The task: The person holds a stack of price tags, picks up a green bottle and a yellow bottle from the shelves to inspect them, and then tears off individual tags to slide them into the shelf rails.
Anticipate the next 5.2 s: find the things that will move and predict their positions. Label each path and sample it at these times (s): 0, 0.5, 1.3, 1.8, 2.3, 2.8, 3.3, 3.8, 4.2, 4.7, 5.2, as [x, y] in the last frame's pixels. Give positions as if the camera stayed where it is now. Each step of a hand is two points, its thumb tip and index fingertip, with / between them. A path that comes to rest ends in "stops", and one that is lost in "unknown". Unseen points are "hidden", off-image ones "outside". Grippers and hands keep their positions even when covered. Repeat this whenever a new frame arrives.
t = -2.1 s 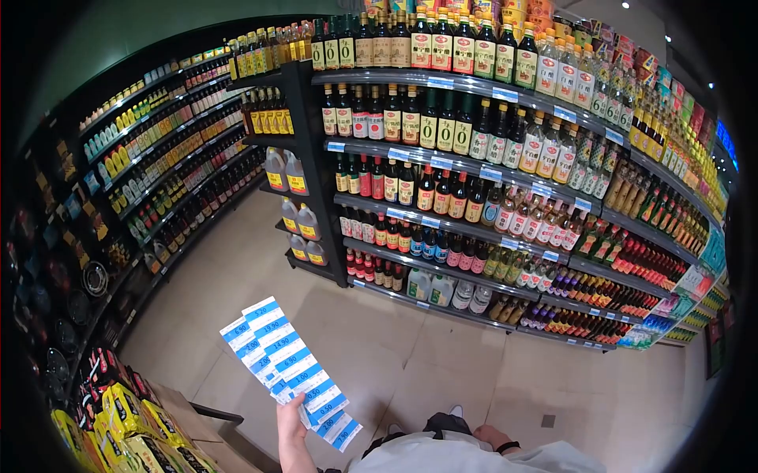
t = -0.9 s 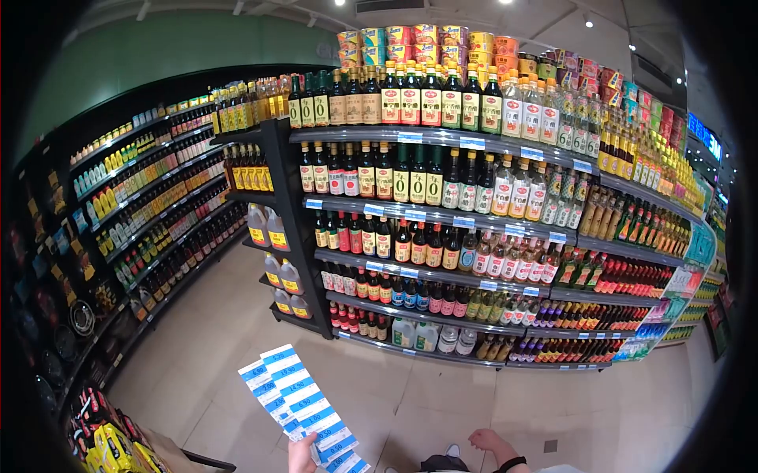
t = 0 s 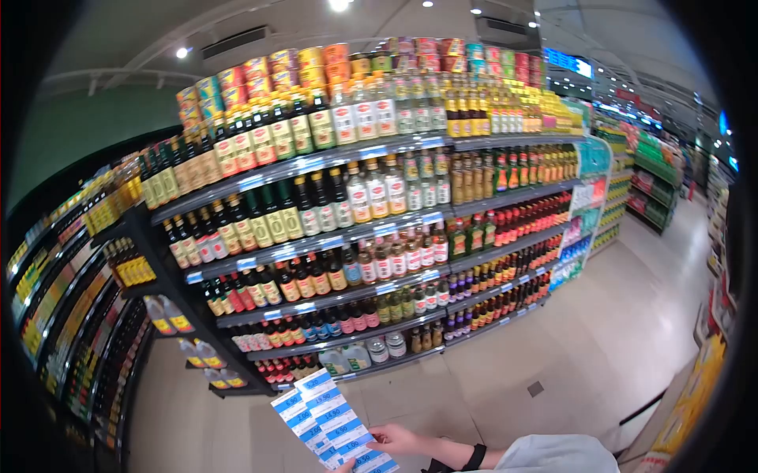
stack of blue and white price tags: [328, 423] [412, 379] [574, 311] [574, 258] [577, 235] [590, 225] [596, 225] [594, 226] [594, 224] [597, 227] [600, 233]
left hand: [355, 457]/[353, 448] [431, 416]/[426, 409] [563, 341]/[560, 336] [572, 285]/[570, 281] [578, 252]/[574, 253] [596, 240]/[590, 238] [602, 239]/[596, 238] [600, 240]/[595, 241] [602, 238]/[596, 238] [605, 234]/[599, 237] [607, 242]/[601, 242]
right hand: [369, 445]/[362, 439] [450, 406]/[444, 401] [596, 328]/[595, 326] [588, 267]/[588, 267] [595, 243]/[595, 243] [607, 229]/[606, 231] [611, 229]/[612, 230] [611, 230]/[611, 231] [611, 230]/[610, 229] [611, 232]/[610, 232] [613, 235]/[612, 235]

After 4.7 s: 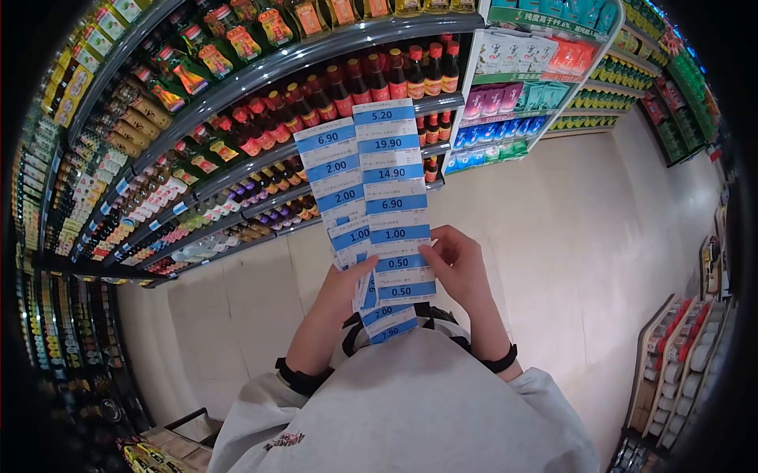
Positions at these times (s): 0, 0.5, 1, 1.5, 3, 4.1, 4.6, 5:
stack of blue and white price tags: [373, 216] [392, 228] [390, 230] [382, 228] [394, 237] [399, 238] [398, 239] [403, 236]
left hand: [376, 259]/[377, 242] [382, 278]/[387, 252] [389, 272]/[387, 245] [380, 256]/[384, 238] [376, 259]/[376, 241] [365, 244]/[373, 236] [379, 249]/[384, 239] [389, 257]/[395, 245]
right hand: [427, 250]/[427, 244] [444, 251]/[445, 246] [438, 259]/[446, 231] [424, 264]/[432, 232] [464, 244]/[466, 227] [467, 249]/[468, 236] [459, 259]/[456, 239] [443, 265]/[440, 243]

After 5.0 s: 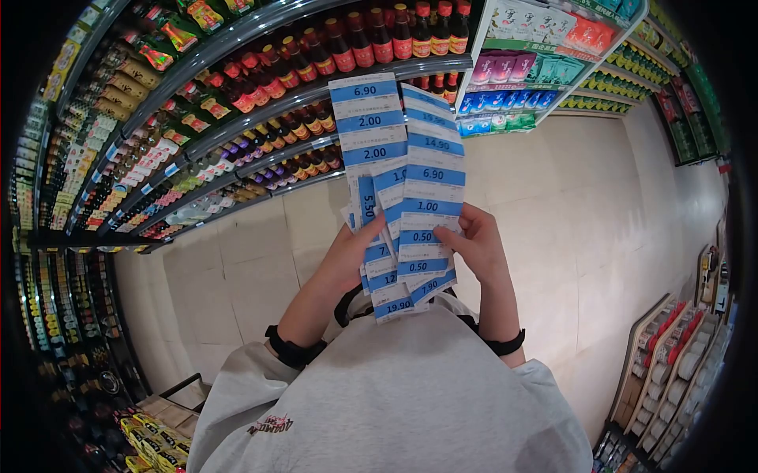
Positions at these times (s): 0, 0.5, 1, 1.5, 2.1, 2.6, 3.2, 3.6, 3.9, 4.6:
stack of blue and white price tags: [398, 195] [403, 195] [411, 192] [428, 178] [417, 184] [441, 178] [419, 189] [440, 179] [430, 183] [414, 189]
left hand: [381, 217]/[389, 205] [372, 214]/[381, 202] [383, 217]/[387, 206] [398, 235]/[397, 214] [386, 212]/[380, 196] [400, 219]/[397, 203] [400, 213]/[399, 197] [384, 201]/[386, 193] [387, 195]/[390, 185] [388, 194]/[407, 192]
right hand: [441, 231]/[439, 206] [473, 219]/[474, 195] [461, 216]/[467, 191] [481, 199]/[482, 175] [479, 218]/[481, 194] [518, 200]/[548, 161] [445, 214]/[451, 201] [496, 198]/[502, 188] [511, 202]/[516, 191] [448, 220]/[450, 206]

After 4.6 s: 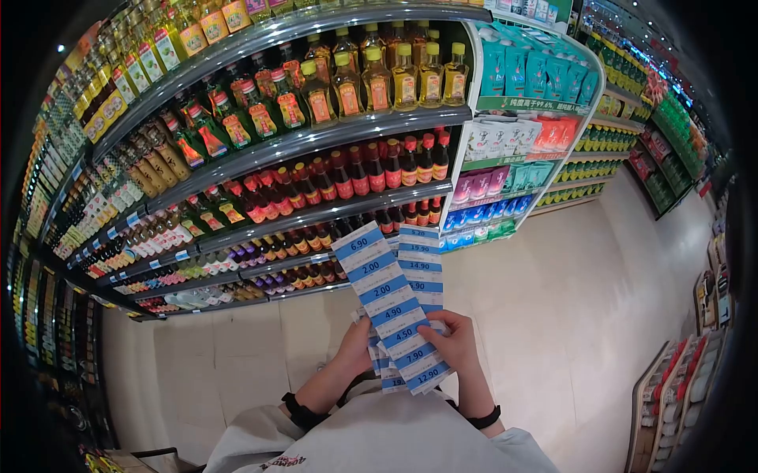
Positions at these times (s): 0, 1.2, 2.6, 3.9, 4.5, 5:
stack of blue and white price tags: [397, 307] [383, 317] [378, 298] [245, 208] [245, 219] [244, 217]
left hand: [377, 311]/[391, 309] [348, 301]/[391, 295] [380, 332]/[383, 314] [259, 235]/[262, 232] [261, 250]/[260, 245] unknown
right hand: [422, 330]/[424, 319] [407, 342]/[410, 333] [416, 307]/[420, 304] outside outside outside

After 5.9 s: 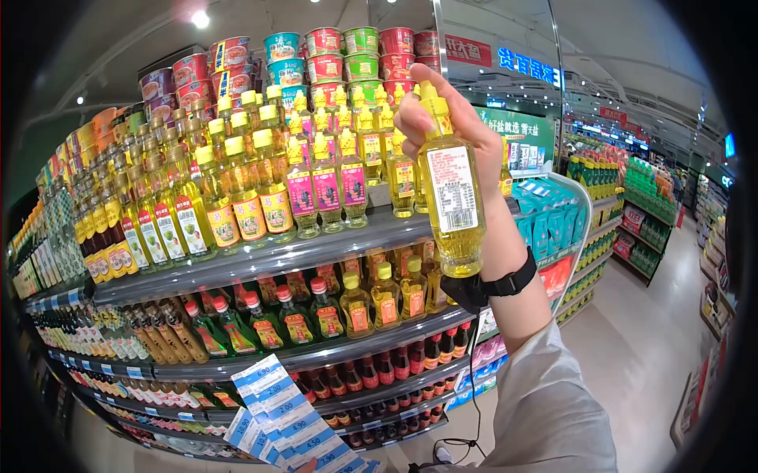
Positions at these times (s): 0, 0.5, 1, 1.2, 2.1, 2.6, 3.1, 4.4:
stack of blue and white price tags: [284, 420] [283, 421] [281, 422] [282, 422] [283, 419] [290, 423] [288, 427] [268, 349]
small yellow oil bottle with pointed cap: [451, 187] [443, 201] [444, 203] [445, 202] [450, 204] [384, 159] [379, 166] [374, 186]
left hand: [313, 459]/[308, 451] [312, 462]/[307, 454] [309, 462]/[307, 456] [311, 462]/[308, 455] [312, 461]/[306, 451] [316, 462]/[311, 454] [315, 464]/[310, 455] [304, 406]/[293, 382]
right hand: [461, 91]/[409, 71] [460, 100]/[405, 77] [461, 99]/[404, 75] [465, 99]/[407, 74] [470, 100]/[409, 73] [392, 98]/[392, 90] [368, 126]/[372, 112] [370, 187]/[369, 165]

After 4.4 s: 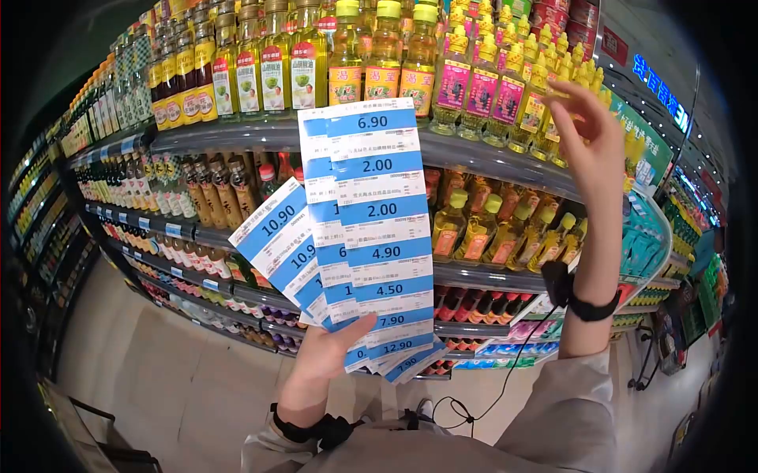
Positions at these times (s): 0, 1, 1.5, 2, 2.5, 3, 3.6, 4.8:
stack of blue and white price tags: [355, 240] [344, 256] [351, 286] [374, 280] [380, 285] [376, 285] [377, 271] [438, 358]
left hand: [371, 320]/[367, 287] [360, 331]/[357, 302] [365, 324]/[362, 304] [385, 326]/[379, 307] [396, 334]/[388, 314] [389, 331]/[379, 312] [398, 341]/[389, 322] [413, 377]/[432, 376]
right hand: [549, 110]/[551, 88] [434, 321]/[435, 290] [411, 317]/[407, 277] [429, 311]/[437, 281] [441, 309]/[447, 288] [442, 315]/[445, 306] [423, 326]/[430, 301] [466, 340]/[458, 337]

